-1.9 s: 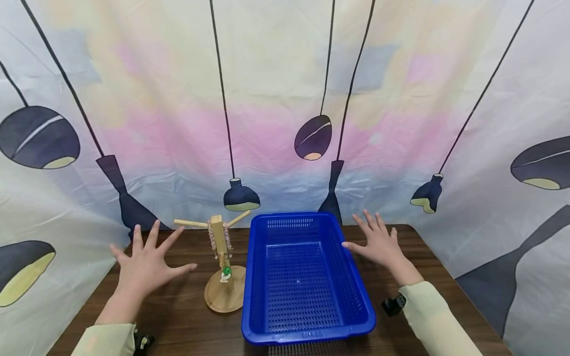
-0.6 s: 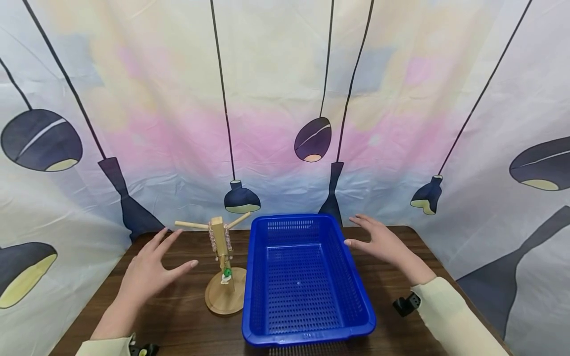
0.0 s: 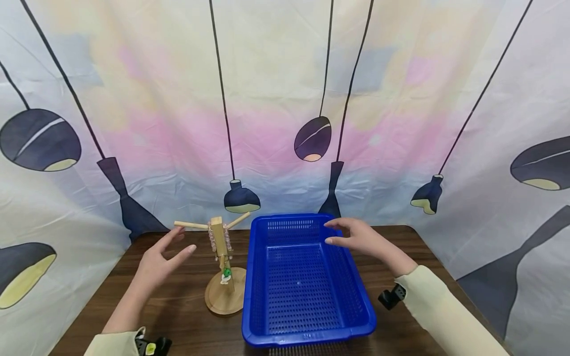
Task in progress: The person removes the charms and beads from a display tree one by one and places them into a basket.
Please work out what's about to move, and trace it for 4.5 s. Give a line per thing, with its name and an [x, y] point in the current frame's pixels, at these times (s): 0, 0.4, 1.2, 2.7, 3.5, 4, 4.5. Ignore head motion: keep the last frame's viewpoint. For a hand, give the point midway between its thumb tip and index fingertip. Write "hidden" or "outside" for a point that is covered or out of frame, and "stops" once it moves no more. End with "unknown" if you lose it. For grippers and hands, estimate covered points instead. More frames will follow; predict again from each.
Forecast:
left hand: [180, 237] [180, 232] [184, 226] stops
right hand: [319, 233] [303, 236] [269, 242] [228, 257] [222, 259] stops

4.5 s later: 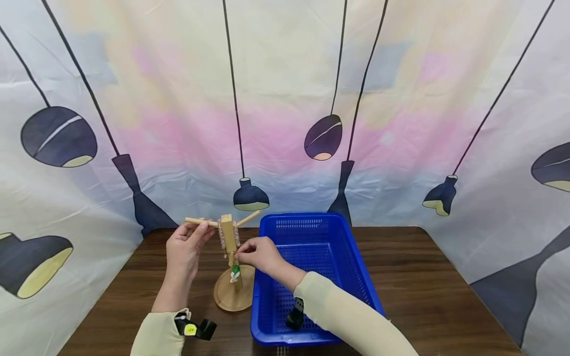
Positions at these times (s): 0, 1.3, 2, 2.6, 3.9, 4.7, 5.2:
green and white keychain charm: [235, 271] [236, 276] [235, 278] [235, 281] [235, 283] [236, 287] [247, 281]
right hand: [228, 258] [230, 261] [229, 262] [229, 265] [229, 267] [231, 269] [242, 264]

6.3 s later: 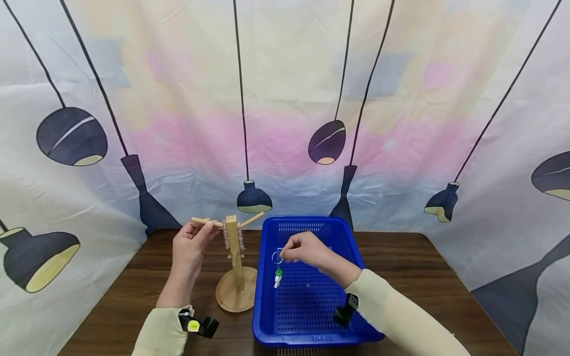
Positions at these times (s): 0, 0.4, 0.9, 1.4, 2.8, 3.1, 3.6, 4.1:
green and white keychain charm: [279, 274] [282, 275] [283, 280] [288, 284] [290, 277] [291, 277] stops
right hand: [274, 258] [278, 260] [278, 266] [284, 270] [287, 265] [291, 264] stops

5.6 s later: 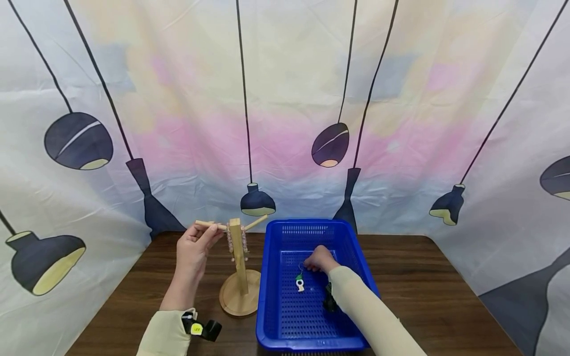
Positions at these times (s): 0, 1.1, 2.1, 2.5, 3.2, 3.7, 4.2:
right hand: [299, 268] [297, 268] [283, 235] [276, 228] [262, 219] [257, 217] [256, 218]

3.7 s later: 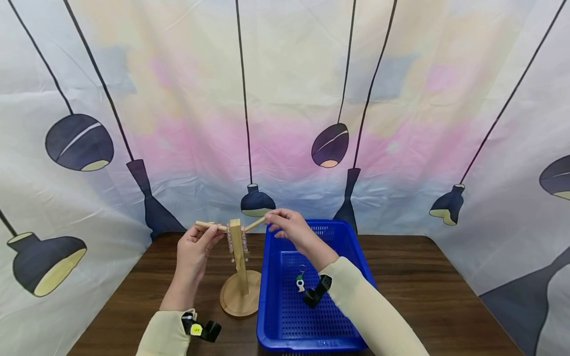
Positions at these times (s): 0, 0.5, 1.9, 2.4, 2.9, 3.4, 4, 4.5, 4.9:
left hand: [208, 225] [207, 225] [218, 215] [222, 215] [223, 215] [216, 213] [199, 238] [207, 250] [207, 251]
right hand: [257, 217] [256, 219] [241, 245] [230, 249] [226, 251] stops

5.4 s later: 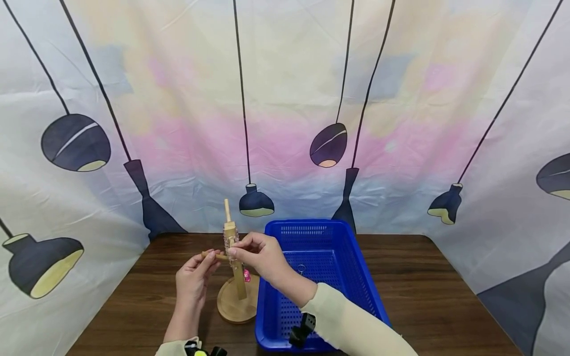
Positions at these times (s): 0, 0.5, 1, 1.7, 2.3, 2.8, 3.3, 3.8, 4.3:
right hand: [224, 251] [227, 246] [232, 236] [231, 240] [229, 241] stops

